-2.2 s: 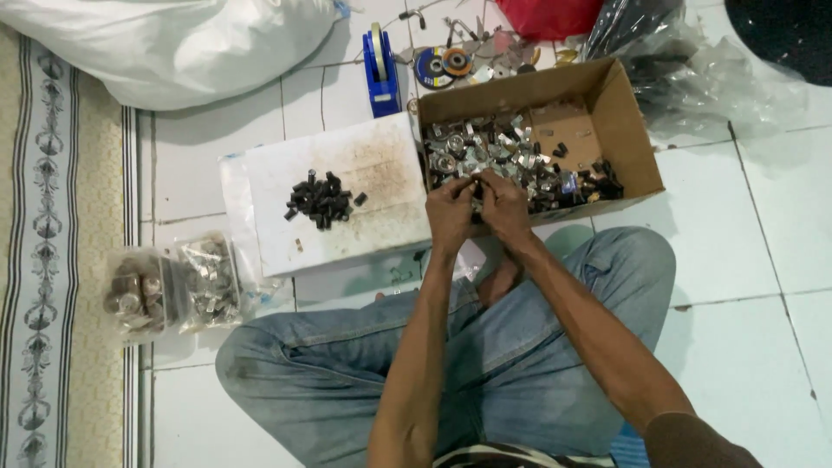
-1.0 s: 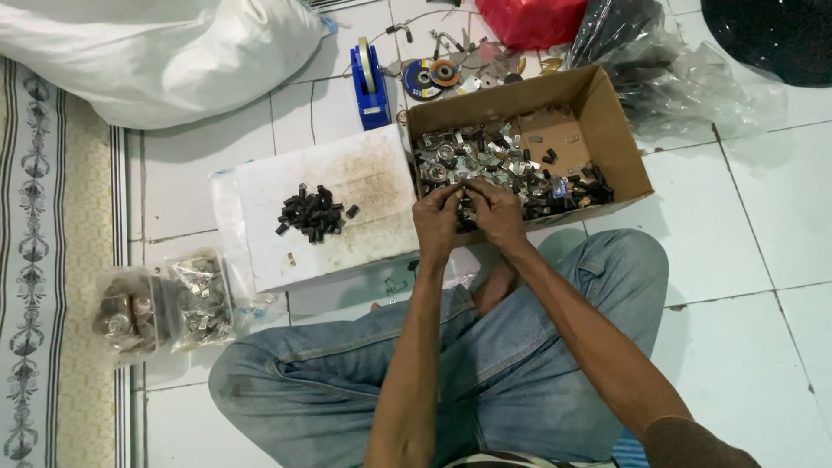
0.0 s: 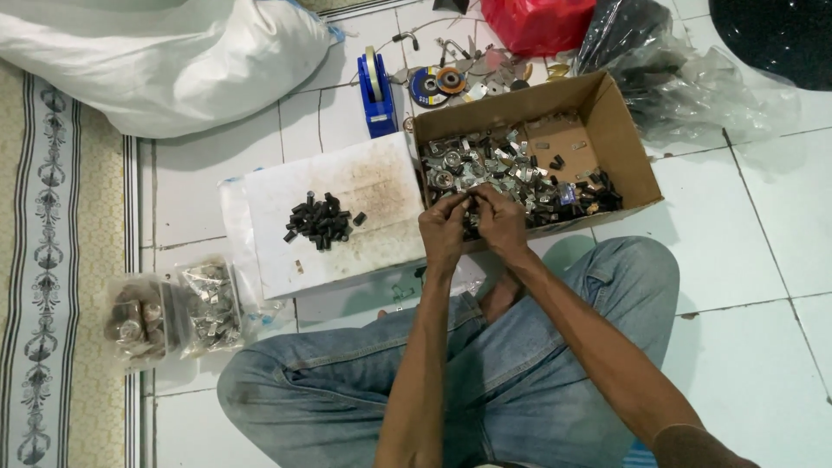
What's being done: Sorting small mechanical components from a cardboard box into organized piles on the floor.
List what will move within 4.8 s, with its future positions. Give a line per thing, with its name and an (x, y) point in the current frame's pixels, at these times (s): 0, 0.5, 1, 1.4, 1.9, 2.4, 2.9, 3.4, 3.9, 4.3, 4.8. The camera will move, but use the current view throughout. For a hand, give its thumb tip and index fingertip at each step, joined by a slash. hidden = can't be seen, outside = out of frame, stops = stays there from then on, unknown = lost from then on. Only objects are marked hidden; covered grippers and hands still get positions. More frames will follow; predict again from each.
small black plastic sleeve with metal clip: (471, 192) (469, 195) (463, 195) hidden hidden hidden (482, 154) (422, 201) (398, 228) (401, 255) (397, 318)
left hand: (468, 202)/(467, 193) (466, 204)/(469, 196) (463, 203)/(466, 193) (463, 222)/(468, 210) (469, 200)/(470, 197) (464, 174)/(462, 162) (485, 162)/(479, 152) (415, 208)/(409, 196) (392, 236)/(395, 221) (398, 264)/(389, 251) (395, 336)/(382, 316)
right hand: (480, 198)/(467, 188) (481, 203)/(466, 193) (505, 191)/(493, 179) (526, 186)/(516, 179) (524, 183)/(519, 170) (518, 185)/(513, 173) (523, 187)/(514, 174) (525, 187)/(520, 175) (522, 189)/(518, 181) (473, 215)/(474, 207) (436, 319)/(429, 304)

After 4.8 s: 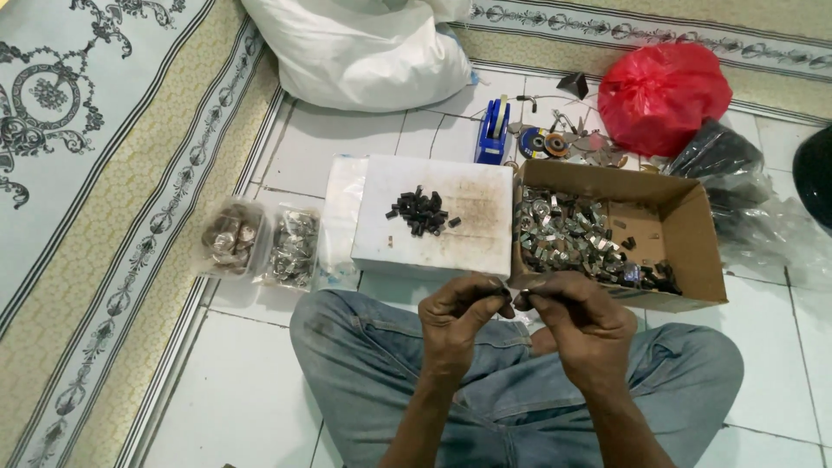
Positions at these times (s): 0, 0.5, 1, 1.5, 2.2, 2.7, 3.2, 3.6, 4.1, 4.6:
small black plastic sleeve with metal clip: (506, 291) (506, 306) (518, 329) (521, 354) (488, 324) (476, 311) (477, 316) (464, 293) (442, 220) (457, 210)
left hand: (499, 305)/(495, 284) (497, 322)/(495, 299) (511, 347)/(507, 323) (518, 375)/(516, 353) (486, 337)/(485, 324) (473, 319)/(473, 312) (474, 327)/(474, 320) (460, 299)/(456, 295) (439, 228)/(433, 218) (460, 212)/(456, 208)
right hand: (536, 305)/(541, 287) (524, 317)/(522, 300) (541, 339)/(531, 325) (539, 370)/(530, 363) (503, 329)/(494, 320) (490, 320)/(484, 311) (488, 326)/(479, 318) (468, 299)/(468, 290) (453, 227)/(451, 219) (523, 229)/(523, 222)

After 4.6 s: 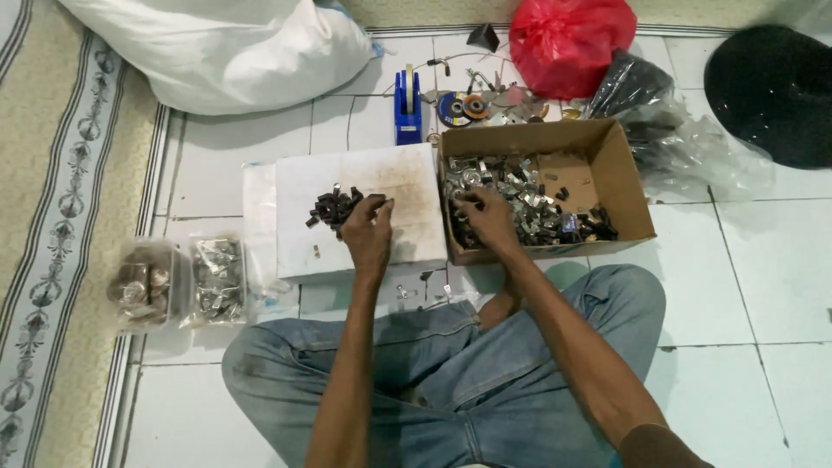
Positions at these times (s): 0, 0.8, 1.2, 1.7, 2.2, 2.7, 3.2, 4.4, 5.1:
small black plastic sleeve with metal clip: hidden hidden hidden hidden hidden hidden (479, 200) (480, 197) (486, 218)
left hand: (391, 201)/(386, 198) (466, 211)/(468, 203) (479, 226)/(487, 207) (482, 222)/(481, 215) (478, 211)/(476, 203) (477, 211)/(475, 201) (483, 207)/(478, 200) (478, 205)/(471, 196) (479, 229)/(474, 215)
right hand: (463, 204)/(461, 196) (487, 223)/(486, 218) (501, 215)/(494, 204) (499, 213)/(494, 206) (499, 222)/(498, 217) (491, 210)/(493, 194) (499, 208)/(499, 196) (498, 199)/(501, 190) (504, 216)/(508, 207)

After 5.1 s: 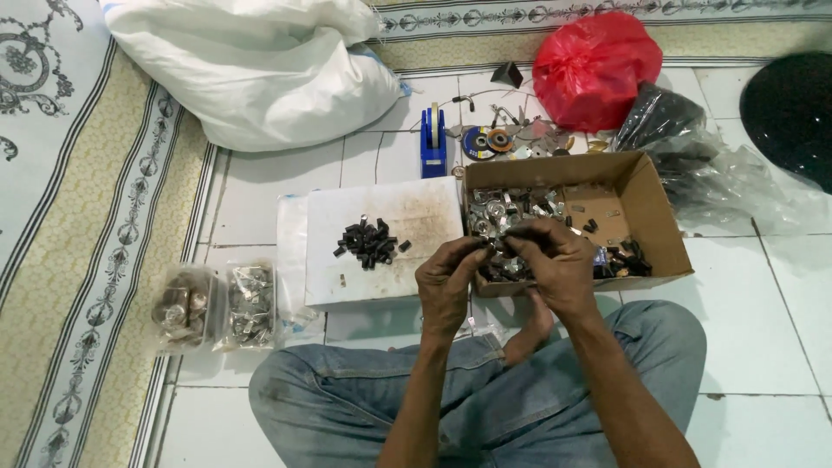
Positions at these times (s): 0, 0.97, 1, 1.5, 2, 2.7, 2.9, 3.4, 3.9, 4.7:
small black plastic sleeve with metal clip: (491, 243) (469, 249) (469, 249) (472, 251) (471, 262) (454, 267) (455, 261) (450, 260) (455, 265) (446, 265)
left hand: (484, 253)/(479, 240) (468, 261)/(464, 249) (468, 261)/(464, 249) (470, 263)/(464, 248) (470, 276)/(464, 261) (455, 274)/(452, 264) (450, 270)/(450, 261) (445, 267)/(447, 260) (451, 272)/(453, 263) (443, 270)/(445, 263)
right hand: (508, 241)/(513, 233) (486, 248)/(482, 232) (482, 250)/(480, 232) (484, 244)/(479, 244) (486, 260)/(479, 261) (474, 263)/(457, 270) (480, 253)/(464, 243) (461, 261)/(454, 253) (473, 267)/(466, 264) (458, 263)/(445, 269)

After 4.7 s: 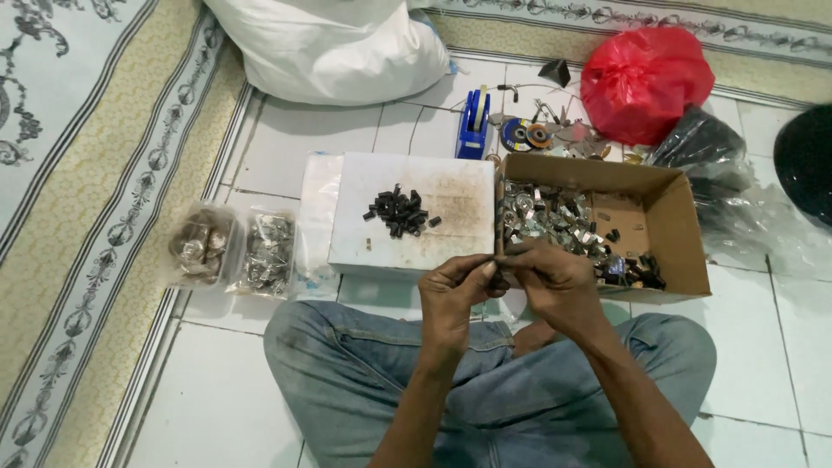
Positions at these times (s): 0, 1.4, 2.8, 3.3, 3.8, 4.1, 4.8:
small black plastic sleeve with metal clip: (497, 260) (426, 227) hidden hidden hidden hidden hidden
left hand: (492, 265)/(494, 258) (424, 239)/(417, 227) (518, 263)/(521, 251) (516, 266)/(518, 255) (516, 268)/(518, 260) (515, 268)/(515, 259) (514, 270)/(511, 265)
right hand: (510, 260)/(496, 264) (458, 247)/(456, 230) (563, 265)/(564, 258) (560, 261)/(564, 255) (547, 255)/(546, 247) (577, 248)/(575, 244) (573, 270)/(575, 261)

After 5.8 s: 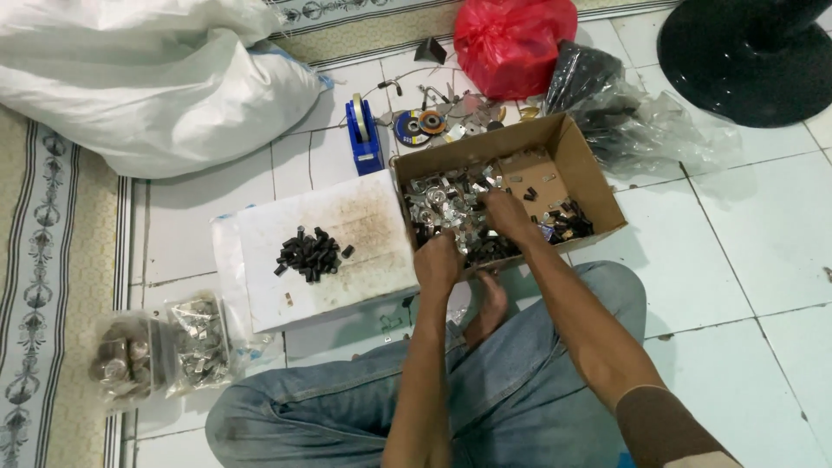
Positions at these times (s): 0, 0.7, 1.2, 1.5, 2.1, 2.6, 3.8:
left hand: (447, 250)/(452, 245) (452, 245)/(449, 217) (452, 234)/(449, 228) (447, 238)/(448, 223) (444, 246)/(446, 228) (446, 245)/(446, 229) (441, 235)/(436, 225)
right hand: (492, 207)/(480, 199) (475, 225)/(466, 217) (477, 212)/(468, 203) (485, 223)/(480, 217) (492, 218)/(487, 213) (472, 232)/(472, 227) (466, 237)/(459, 228)

